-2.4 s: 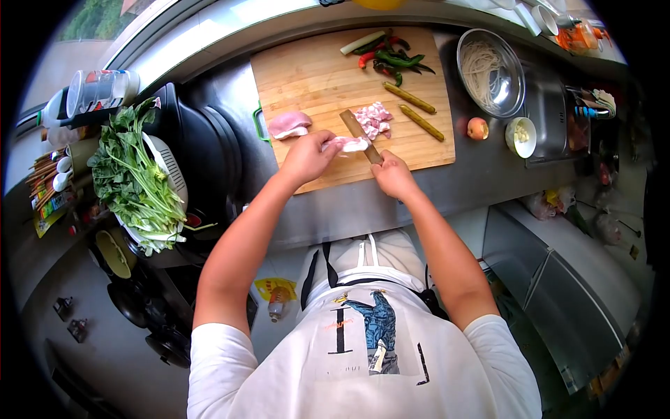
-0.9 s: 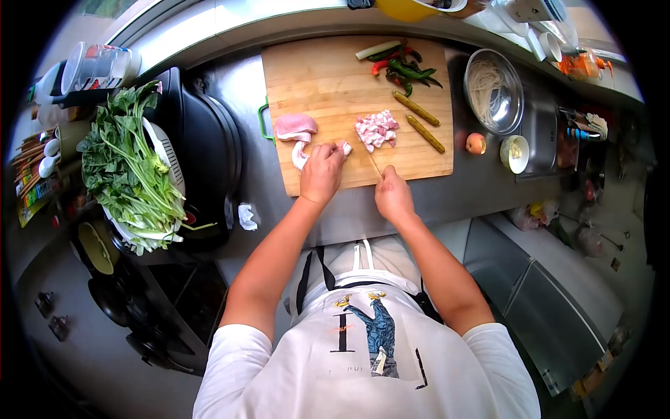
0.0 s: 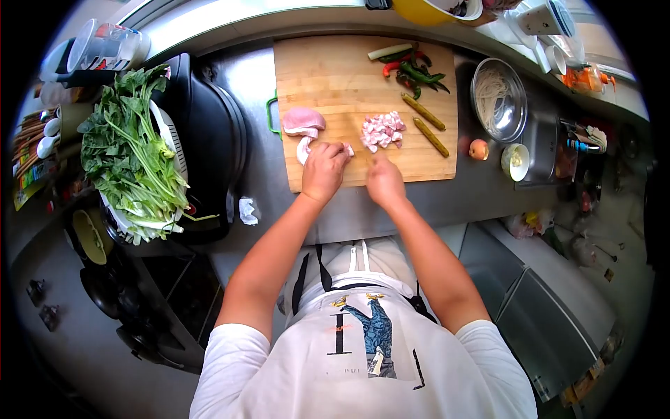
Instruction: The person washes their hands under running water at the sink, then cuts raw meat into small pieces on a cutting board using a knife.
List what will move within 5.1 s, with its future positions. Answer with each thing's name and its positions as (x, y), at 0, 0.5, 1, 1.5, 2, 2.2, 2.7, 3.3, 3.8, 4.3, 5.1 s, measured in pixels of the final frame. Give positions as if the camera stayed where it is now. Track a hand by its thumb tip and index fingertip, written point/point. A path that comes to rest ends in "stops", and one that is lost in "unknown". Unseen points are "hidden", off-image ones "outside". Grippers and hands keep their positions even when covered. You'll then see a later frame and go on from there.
kitchen knife with blue handle: (366, 150) (356, 167) (350, 149) (349, 168) (341, 156) (369, 157) (369, 151) (357, 146) (360, 154) (345, 135) (355, 172)
left hand: (349, 160)/(348, 153) (343, 159)/(340, 153) (343, 164)/(340, 156) (338, 163)/(334, 158) (336, 164)/(334, 157) (331, 168)/(332, 158) (353, 154)/(351, 140) (348, 153)/(347, 148) (347, 155)/(344, 149) (348, 157)/(342, 152) (340, 162)/(338, 152)
right hand: (374, 167)/(375, 161) (371, 197)/(374, 193) (368, 175)/(369, 171) (362, 195)/(365, 191) (358, 183)/(361, 178) (381, 183)/(384, 181) (379, 178)/(382, 178) (369, 171)/(371, 169) (372, 181)/(374, 179) (357, 163)/(359, 159) (365, 199)/(368, 197)

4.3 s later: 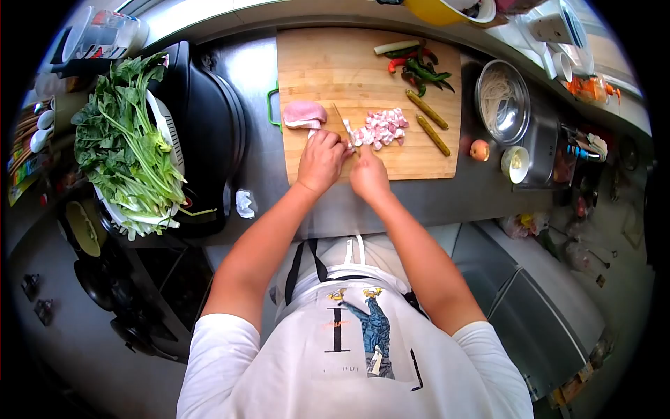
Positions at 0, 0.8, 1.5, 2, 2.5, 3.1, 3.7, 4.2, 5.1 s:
kitchen knife with blue handle: (347, 130) (355, 167) (348, 154) (345, 149) (363, 149) (363, 146) (364, 145) (364, 144) (370, 128)
raw pork slab with fatty strip: (306, 118) (305, 118) (306, 119) (305, 118) (306, 120) (308, 120) (318, 134) (304, 130) (330, 141)
left hand: (349, 153)/(343, 147) (341, 157)/(340, 147) (331, 162)/(334, 149) (333, 160)/(332, 152) (327, 159)/(329, 142) (331, 141)/(331, 135) (328, 141)/(334, 132) (291, 118)/(300, 110) (345, 125)/(347, 127)
right hand: (358, 158)/(360, 154) (365, 195)/(367, 193) (357, 184)/(361, 182) (352, 182)/(354, 181) (369, 178)/(373, 178) (370, 176)/(372, 176) (369, 174)/(371, 173) (371, 175)/(373, 173) (381, 155)/(382, 152)

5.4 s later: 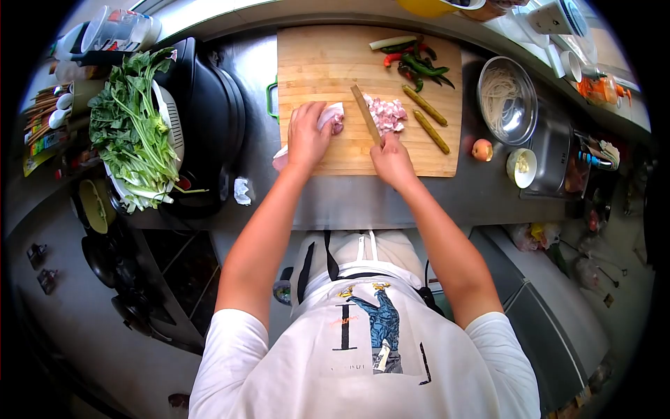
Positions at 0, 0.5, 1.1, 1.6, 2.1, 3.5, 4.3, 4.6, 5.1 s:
kitchen knife with blue handle: (367, 117) (345, 126) (334, 104) (342, 130) (338, 113) (337, 130) (336, 128) (338, 141) (333, 124)
raw pork slab with fatty strip: (328, 120) (287, 157) (286, 157) (285, 159) (285, 159) (282, 161) (312, 137) (280, 161) (311, 140)
left hand: (331, 118)/(325, 103) (336, 117)/(329, 111) (333, 117)/(329, 115) (331, 124)/(325, 118) (333, 120)/(327, 120) (326, 129)/(319, 128) (308, 133)/(305, 130) (322, 135)/(318, 133) (316, 138)/(311, 137)
right hand: (376, 144)/(380, 145) (357, 150)/(363, 146) (346, 127)/(352, 126) (351, 160)/(357, 157) (350, 140)/(355, 136) (351, 160)/(353, 156) (349, 155)/(353, 150) (349, 168)/(353, 165) (345, 153)/(349, 151)

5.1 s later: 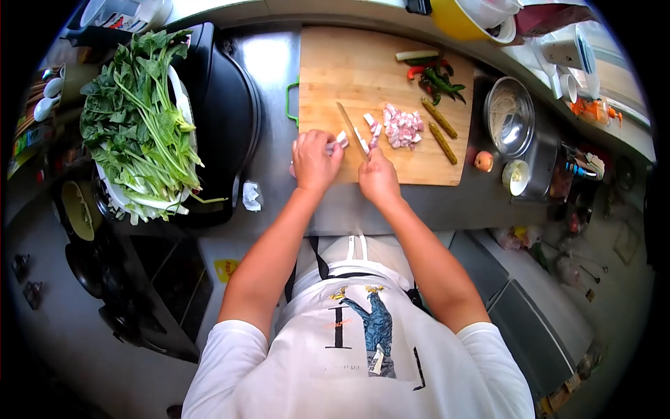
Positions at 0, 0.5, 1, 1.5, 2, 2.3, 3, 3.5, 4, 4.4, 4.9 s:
kitchen knife with blue handle: (354, 131) (340, 132) (344, 148) (341, 138) (333, 127) (353, 135) (340, 145) (322, 128) (365, 142) (373, 136) (397, 159)
raw pork slab with fatty strip: (333, 147) (295, 167) (329, 152) (326, 154) (329, 156) (331, 153) (332, 160) (329, 160) (329, 160) (334, 158) (331, 162)
left hand: (338, 145)/(334, 143) (337, 144)/(332, 145) (330, 147)/(325, 148) (325, 149)/(321, 144) (324, 150)/(322, 146) (324, 147)/(323, 144) (325, 148)/(321, 147) (324, 149)/(324, 148) (333, 162)/(322, 140) (333, 165)/(329, 143) (396, 142)/(393, 137)
right hand: (366, 161)/(368, 159) (354, 160)/(358, 157) (359, 177)/(362, 173) (354, 167)/(357, 162) (353, 154)/(354, 152) (365, 164)/(367, 159) (357, 172)/(360, 171) (340, 153)/(343, 148) (382, 168)/(386, 166) (393, 161)/(400, 155) (402, 172)/(414, 159)

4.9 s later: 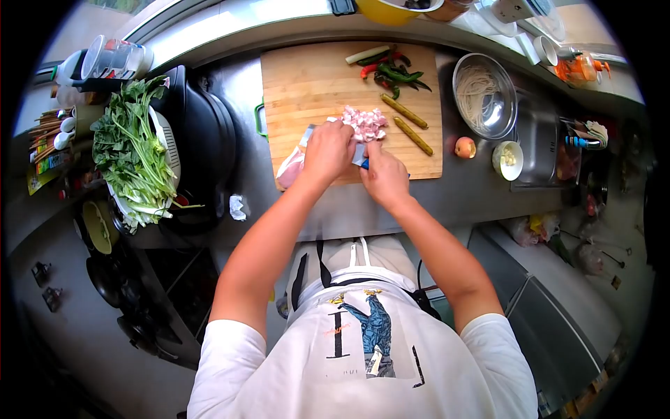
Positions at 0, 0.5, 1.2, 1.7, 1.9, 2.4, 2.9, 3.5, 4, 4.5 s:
kitchen knife with blue handle: (356, 156) (336, 152) (345, 145) (313, 164) (316, 170) (310, 156) (315, 165) (314, 160) (297, 141) (320, 171)
raw pork slab with fatty strip: (291, 168) (298, 168) (308, 156) (309, 156) (309, 156) (309, 155) (310, 155) (306, 154) (304, 148) (307, 154)
left hand: (352, 140)/(348, 136) (292, 167)/(274, 152) (302, 155)/(300, 158) (304, 158)/(301, 157) (305, 158)/(300, 160) (305, 160)/(302, 161) stops
right hand: (365, 168)/(372, 153) (352, 175)/(357, 166) (357, 170)/(365, 161) (325, 192)/(331, 182) (325, 198)/(332, 190) (321, 184)/(328, 180) (327, 193)/(333, 189) (328, 188)/(332, 184) (310, 166)/(317, 159) (333, 197)/(338, 191)

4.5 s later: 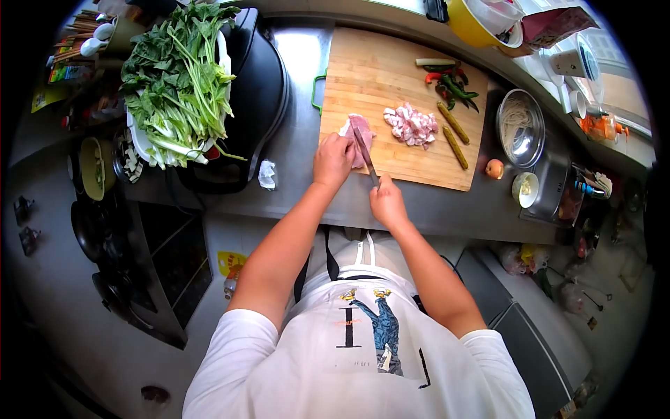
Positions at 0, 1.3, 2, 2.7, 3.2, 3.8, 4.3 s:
kitchen knife with blue handle: (366, 157) (397, 168) (396, 162) (400, 141) (393, 161) (380, 139) (390, 161)
raw pork slab with fatty strip: (357, 137) (344, 139) (367, 81) stops
small lean pork slice: hidden (364, 135) (366, 141) (381, 150) (379, 146) (373, 150) (373, 149)
left hand: (353, 145)/(350, 144) (345, 150)/(336, 146) (363, 129)/(374, 115) (385, 151)/(381, 144) (381, 148)/(377, 144) (378, 150)/(377, 141) (374, 148)/(369, 147)
right hand: (374, 186)/(379, 181) (401, 198)/(407, 196) (401, 191)/(407, 188) (406, 168)/(413, 170) (403, 185)/(410, 182) (398, 163)/(401, 159) (409, 188)/(412, 184)

